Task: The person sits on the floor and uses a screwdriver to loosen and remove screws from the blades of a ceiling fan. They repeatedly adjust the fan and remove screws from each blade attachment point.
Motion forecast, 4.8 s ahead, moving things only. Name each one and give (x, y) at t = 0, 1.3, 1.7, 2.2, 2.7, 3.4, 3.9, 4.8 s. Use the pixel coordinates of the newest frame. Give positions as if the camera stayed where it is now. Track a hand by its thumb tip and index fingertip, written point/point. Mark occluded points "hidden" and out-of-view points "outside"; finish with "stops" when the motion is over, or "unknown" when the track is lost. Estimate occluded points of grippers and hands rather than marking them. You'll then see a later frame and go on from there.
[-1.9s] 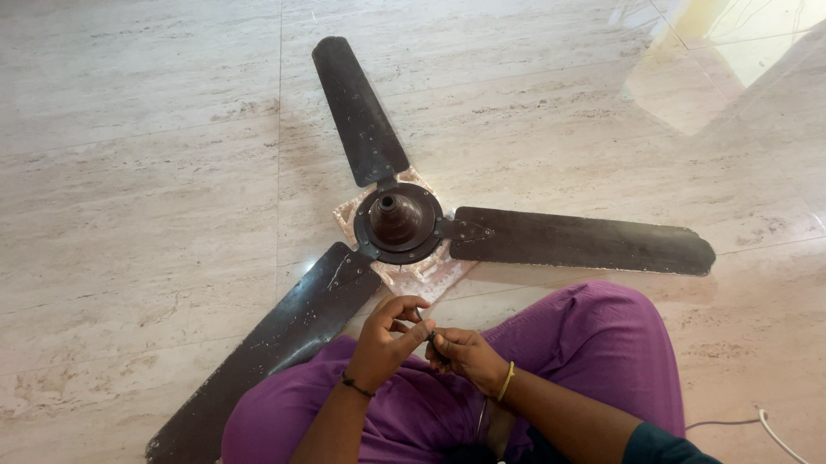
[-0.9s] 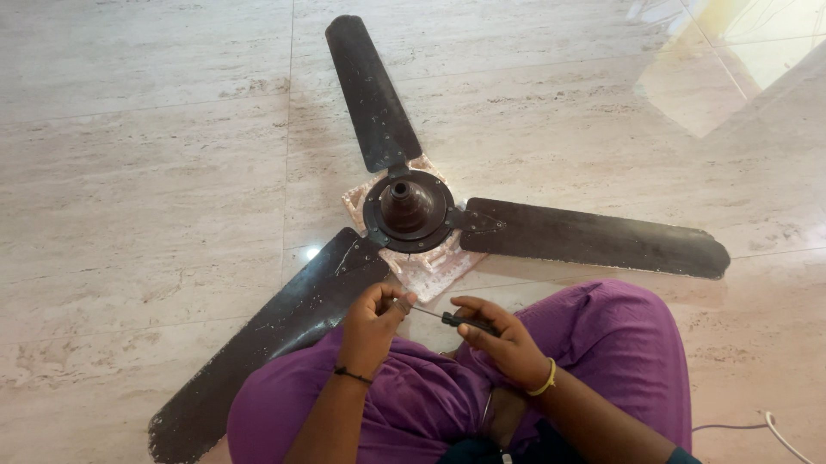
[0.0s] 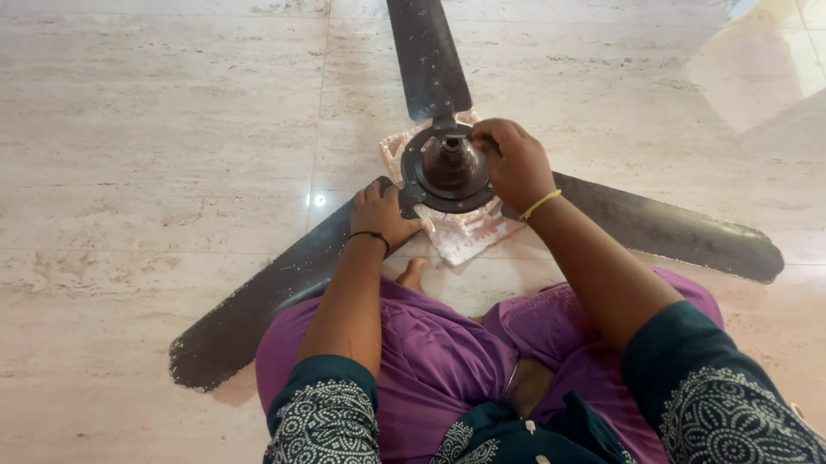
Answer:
black-handled screwdriver: (475, 139) (451, 127) (449, 128) hidden hidden (517, 249) hidden hidden
left hand: (423, 225)/(396, 186) (430, 219)/(405, 188) (431, 221)/(406, 190) (436, 222)/(412, 192) (435, 226)/(415, 204) (498, 281)/(470, 274) (463, 243)/(465, 255) (441, 239)/(455, 255)
right hand: (484, 144)/(477, 132) (447, 122)/(451, 115) (457, 124)/(458, 117) (435, 132)/(457, 147) (424, 156)/(460, 165) (496, 214)/(496, 205) (475, 141)/(481, 128) (417, 150)/(426, 115)

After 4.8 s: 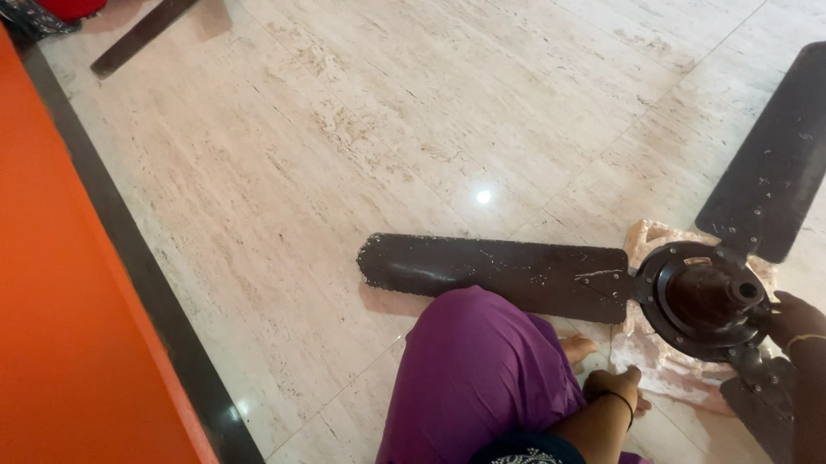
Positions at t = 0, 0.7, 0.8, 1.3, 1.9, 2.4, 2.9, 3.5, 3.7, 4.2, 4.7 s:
black-handled screwdriver: hidden hidden hidden hidden outside outside (814, 264) (771, 257) (771, 256) (770, 249) (754, 257)
left hand: (636, 367)/(636, 394) (631, 372)/(631, 400) (632, 371)/(631, 400) (628, 377)/(618, 404) (666, 402)/(665, 406) (699, 360)/(676, 356) (708, 349)/(686, 347) (703, 349)/(685, 343) (704, 351)/(687, 344) (705, 351)/(684, 346) (699, 354)/(680, 347)
right hand: (710, 286)/(756, 260) (729, 305)/(743, 265) (735, 307)/(742, 267) (742, 321)/(742, 275) (739, 327)/(747, 323) (752, 315)/(794, 323) (792, 259)/(810, 250) (767, 260)/(769, 254) (770, 258)/(768, 251) (753, 242)/(766, 243) (753, 266)/(744, 258)

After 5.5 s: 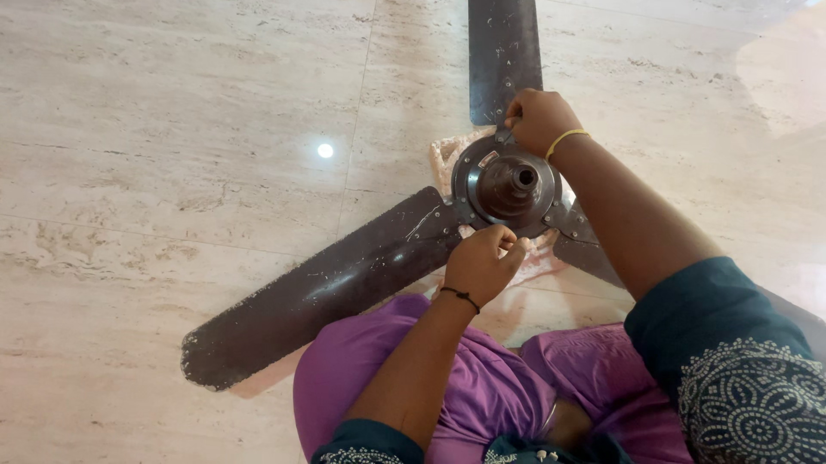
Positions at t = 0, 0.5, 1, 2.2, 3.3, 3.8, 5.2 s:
black-handled screwdriver: (514, 120) (516, 120) (516, 119) (499, 129) (532, 134) hidden hidden
right hand: (513, 120)/(512, 120) (513, 121)/(514, 118) (513, 117)/(516, 115) (509, 129)/(515, 137) (540, 146)/(547, 140) (519, 130)/(526, 126) (506, 125)/(504, 107)

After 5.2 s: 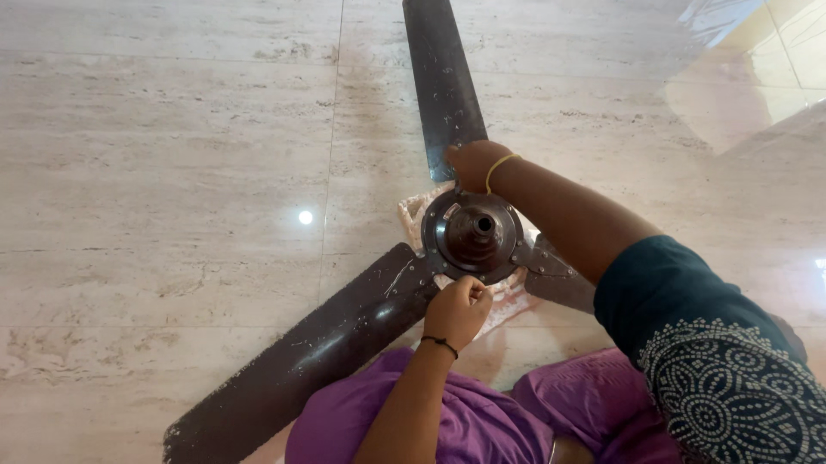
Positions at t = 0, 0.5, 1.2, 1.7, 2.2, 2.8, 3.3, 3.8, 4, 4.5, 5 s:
left hand: (490, 291)/(482, 290) (491, 293)/(483, 292) (492, 293)/(483, 292) (492, 295)/(482, 292) (489, 301)/(480, 301) (497, 299)/(488, 301) (440, 253)/(444, 258) (465, 292)/(419, 259) (470, 288)/(415, 254) (466, 298)/(418, 263) (461, 297)/(417, 263)
right hand: (461, 179)/(457, 164) (471, 165)/(472, 166) (461, 175)/(481, 166) (455, 191)/(459, 190) (461, 183)/(463, 183) (470, 185)/(471, 182) (479, 185)/(481, 184) (469, 189)/(472, 179) (472, 184)/(469, 182) (483, 181)/(463, 184) (482, 186)/(485, 185)

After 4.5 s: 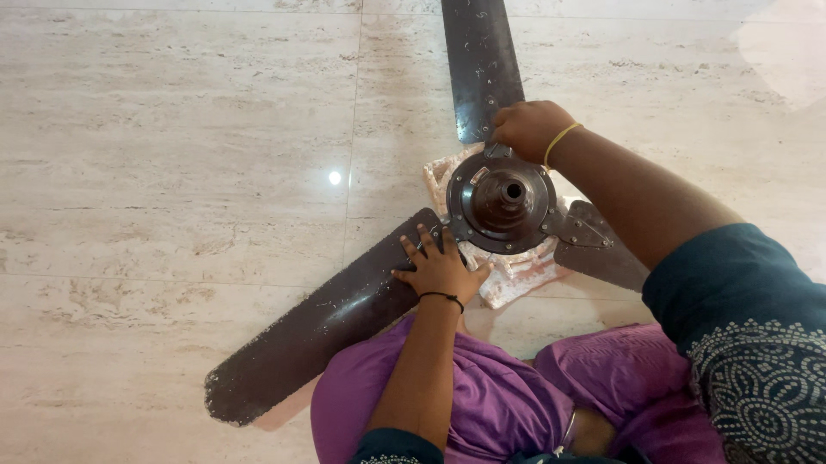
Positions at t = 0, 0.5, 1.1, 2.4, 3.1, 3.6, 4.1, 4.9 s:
right hand: (518, 142)/(496, 146) (516, 148)/(520, 147) (499, 155)/(508, 156) (498, 155)/(504, 153) (517, 139)/(513, 129) (518, 143)/(530, 144) (520, 149)/(528, 155) (517, 148)/(522, 154)

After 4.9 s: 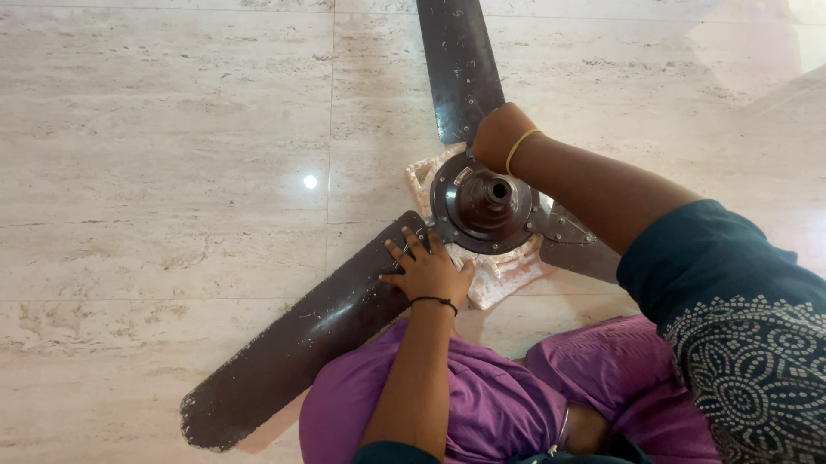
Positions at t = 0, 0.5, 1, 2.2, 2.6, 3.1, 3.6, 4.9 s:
black-handled screwdriver: hidden hidden hidden hidden hidden (569, 236) (768, 286) (666, 205)
left hand: (472, 264)/(429, 231) (472, 262)/(430, 229) (473, 263)/(430, 229) (479, 260)/(434, 228) (478, 259)/(436, 236) (484, 271)/(444, 243) (489, 312)/(457, 280) outside/(577, 453)
right hand: (498, 149)/(503, 155) (493, 162)/(496, 160) (486, 151)/(495, 144) (484, 160)/(484, 155) (489, 151)/(493, 153) (581, 255)/(572, 255) (775, 302)/(739, 296) (641, 241)/(634, 238)

